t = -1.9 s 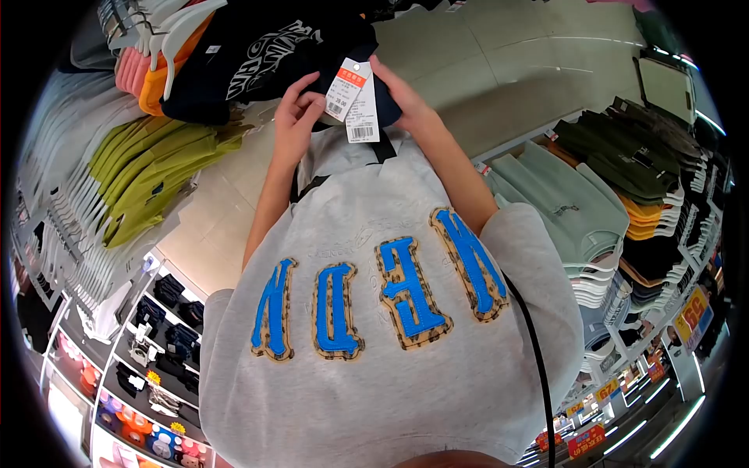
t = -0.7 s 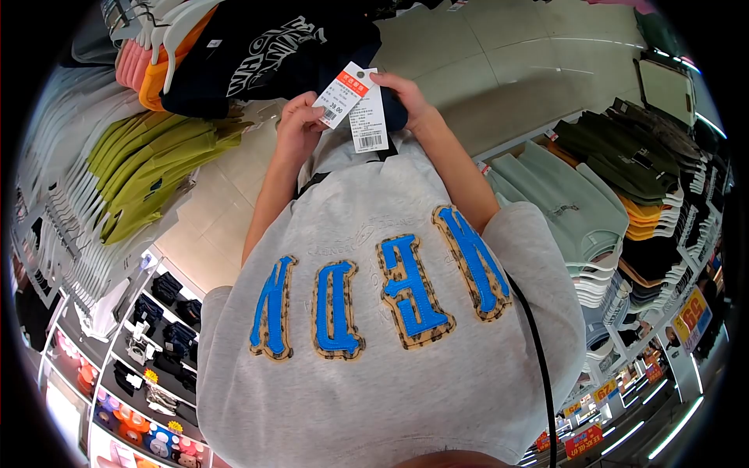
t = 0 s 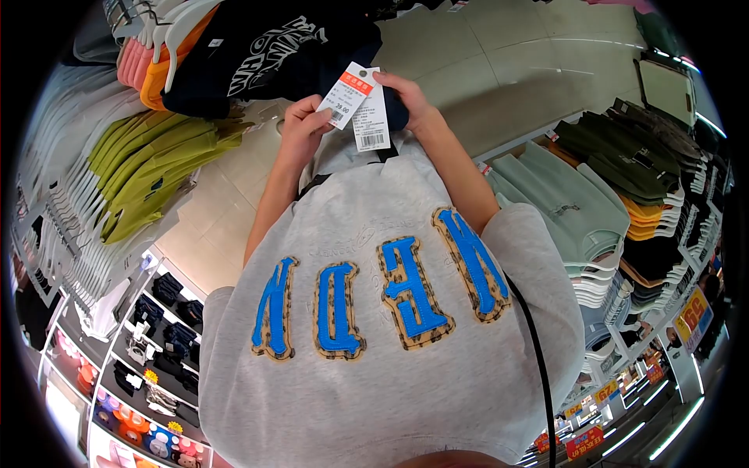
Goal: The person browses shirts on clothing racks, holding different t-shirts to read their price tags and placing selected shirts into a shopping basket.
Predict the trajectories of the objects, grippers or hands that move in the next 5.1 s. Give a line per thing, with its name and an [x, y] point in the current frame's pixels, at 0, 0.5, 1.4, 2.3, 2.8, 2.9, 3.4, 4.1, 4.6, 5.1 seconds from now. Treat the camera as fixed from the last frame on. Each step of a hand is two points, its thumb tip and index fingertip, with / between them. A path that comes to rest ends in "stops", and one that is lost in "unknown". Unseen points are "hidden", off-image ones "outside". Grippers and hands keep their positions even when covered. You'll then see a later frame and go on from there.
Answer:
navy t-shirt with white lettering: [274, 56] [261, 52] [316, 12] [311, 25] outside hidden hidden hidden hidden hidden
white t-shirt with small chest logo: hidden hidden [564, 372] [564, 372] [427, 256] [429, 259] [421, 251] [409, 265] [401, 278] [411, 281]
left hand: [326, 109]/[316, 123] [356, 117]/[348, 128] [339, 100]/[343, 94] [343, 84]/[336, 87] [411, 118]/[406, 115] [420, 126]/[419, 120] [429, 158]/[427, 155] [358, 198]/[357, 187] [353, 236]/[353, 228] [361, 255]/[358, 249]
right hand: [374, 73]/[355, 82] [361, 82]/[351, 79] [347, 100]/[352, 100] [371, 234]/[371, 234] [397, 255]/[394, 261] [404, 250]/[402, 258] [378, 215]/[373, 210] [341, 227]/[345, 216] [334, 213]/[341, 207] [331, 248]/[341, 238]

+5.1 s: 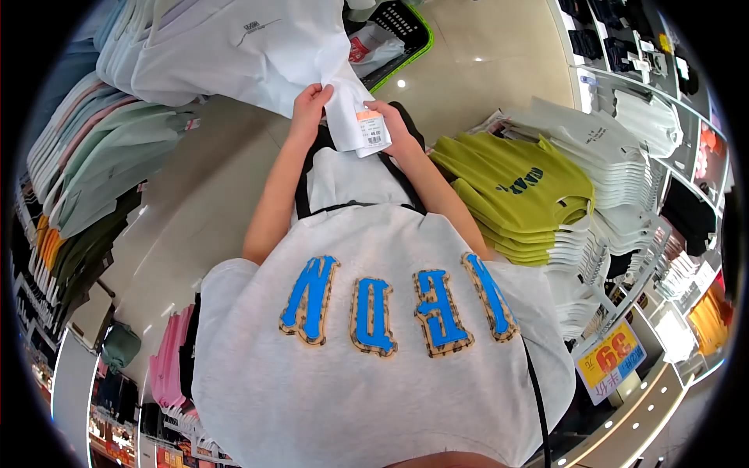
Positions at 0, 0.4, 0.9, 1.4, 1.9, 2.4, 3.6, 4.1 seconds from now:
white t-shirt with small chest logo: [260, 49] [255, 47] [249, 54] [245, 54] [241, 62] [240, 58] [246, 62] [245, 64]
left hand: [330, 87]/[334, 88] [312, 79]/[316, 80] [303, 82]/[306, 81] [314, 87]/[320, 89] [301, 96]/[309, 97] [311, 92]/[318, 92] [311, 96]/[317, 98] [309, 96]/[313, 98]
right hand: [367, 103]/[353, 109] [357, 100]/[345, 104] [341, 108]/[333, 119] [334, 96]/[325, 108] [320, 95]/[311, 108] [328, 94]/[318, 104] [334, 106]/[330, 122] [335, 103]/[328, 119]

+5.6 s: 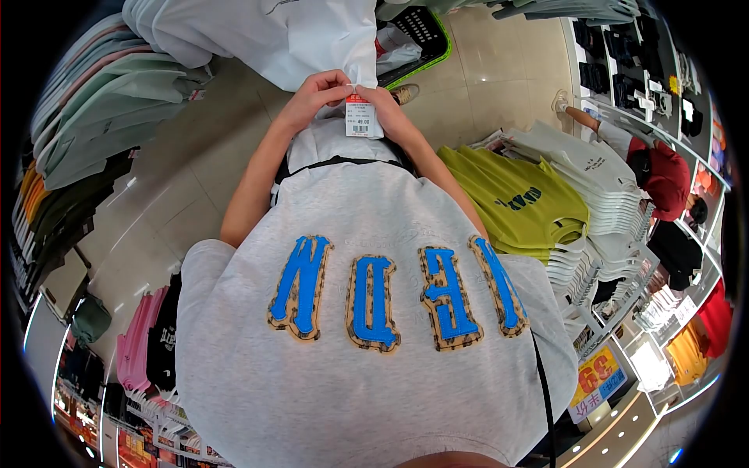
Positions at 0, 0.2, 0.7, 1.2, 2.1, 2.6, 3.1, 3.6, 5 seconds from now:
white t-shirt with small chest logo: [279, 32] [278, 32] [279, 31] [279, 31] [279, 31] [278, 32] [277, 33] [279, 33] outside
left hand: [349, 88]/[349, 93] [349, 88]/[348, 95] [337, 94]/[328, 87] [332, 90]/[326, 84] [330, 90]/[326, 82] [323, 87]/[321, 78] [321, 87]/[319, 80] [321, 89]/[320, 82] [309, 108]/[306, 115]
right hand: [358, 88]/[347, 103] [358, 88]/[347, 104] [361, 88]/[349, 103] [359, 91]/[347, 105] [357, 92]/[345, 106] [354, 91]/[343, 105] [354, 91]/[343, 108] [355, 96]/[345, 112] [451, 152]/[447, 159]

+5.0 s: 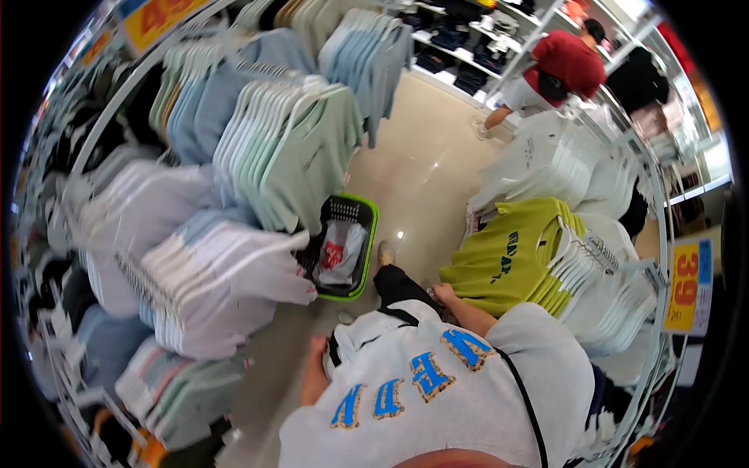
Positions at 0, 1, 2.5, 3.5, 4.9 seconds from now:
mint green t-shirt with chest print: [310, 164] [298, 183] [338, 156] [342, 137] [359, 115]
left hand: [326, 336]/[327, 341] [392, 329]/[396, 334] [404, 176]/[392, 175] [416, 130]/[399, 130] [428, 103]/[406, 100]
right hand: [431, 286]/[433, 292] [326, 144]/[322, 134] [401, 116]/[392, 131] [421, 131]/[409, 133] [421, 102]/[416, 110]

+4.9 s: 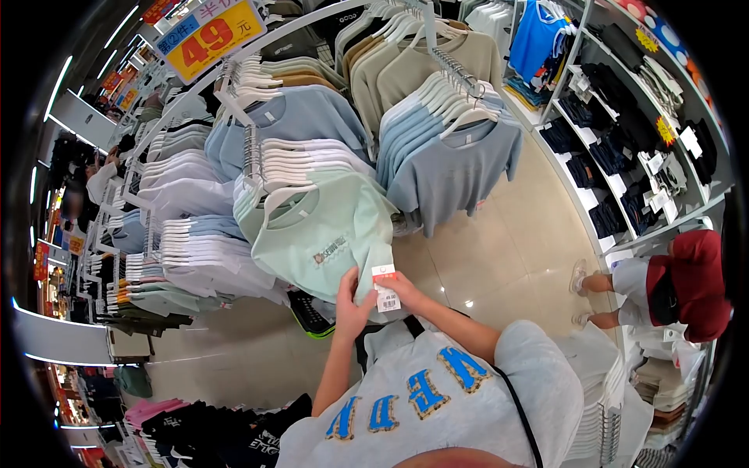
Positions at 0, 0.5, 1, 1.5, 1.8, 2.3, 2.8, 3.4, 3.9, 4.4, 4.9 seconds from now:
mint green t-shirt with chest print: [328, 242] [324, 245] [330, 251] [328, 252] [317, 240] [302, 245] [304, 243] [307, 241] [314, 247] [319, 255] [323, 254]
left hand: [372, 291]/[357, 269] [369, 293]/[357, 271] [373, 305]/[362, 281] [373, 309]/[360, 285] [387, 321]/[364, 282] [365, 295]/[354, 271] [356, 294]/[356, 273] [358, 295]/[351, 281] [358, 298]/[346, 281] [373, 312]/[348, 286] [385, 322]/[354, 288]
right hand: [377, 279]/[370, 282] [383, 260]/[366, 271] [384, 264]/[364, 278] [385, 264]/[362, 277] [389, 259]/[366, 271] [376, 273]/[358, 269] [361, 292]/[358, 263] [360, 293]/[356, 269] [361, 283]/[354, 265] [366, 283]/[355, 267] [370, 281]/[358, 265]

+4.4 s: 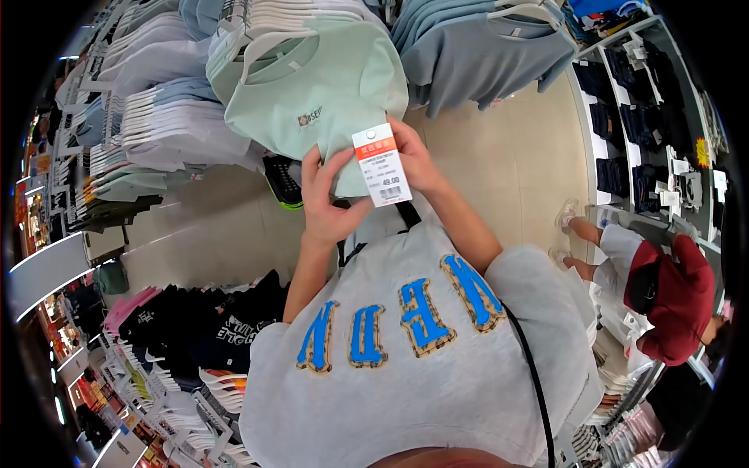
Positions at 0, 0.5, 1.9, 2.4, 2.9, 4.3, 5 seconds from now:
mint green t-shirt with chest print: [312, 103] [316, 102] [319, 111] [315, 109] [308, 93] [314, 83] [314, 83]
plain blue-gray t-shirt: [489, 58] [489, 58] [489, 58] [489, 58] [489, 58] [495, 59] [536, 66]
left hand: [374, 191]/[347, 151] [387, 207]/[355, 154] [355, 174]/[359, 163] [359, 177]/[359, 164] [375, 198]/[372, 175] [454, 148]/[445, 139] [527, 147]/[514, 133]
right hand: [373, 150]/[360, 127] [378, 149]/[363, 126] [377, 172]/[361, 151] [372, 175]/[359, 155] [398, 157]/[396, 154] [519, 79]/[536, 73] [526, 111]/[513, 110]

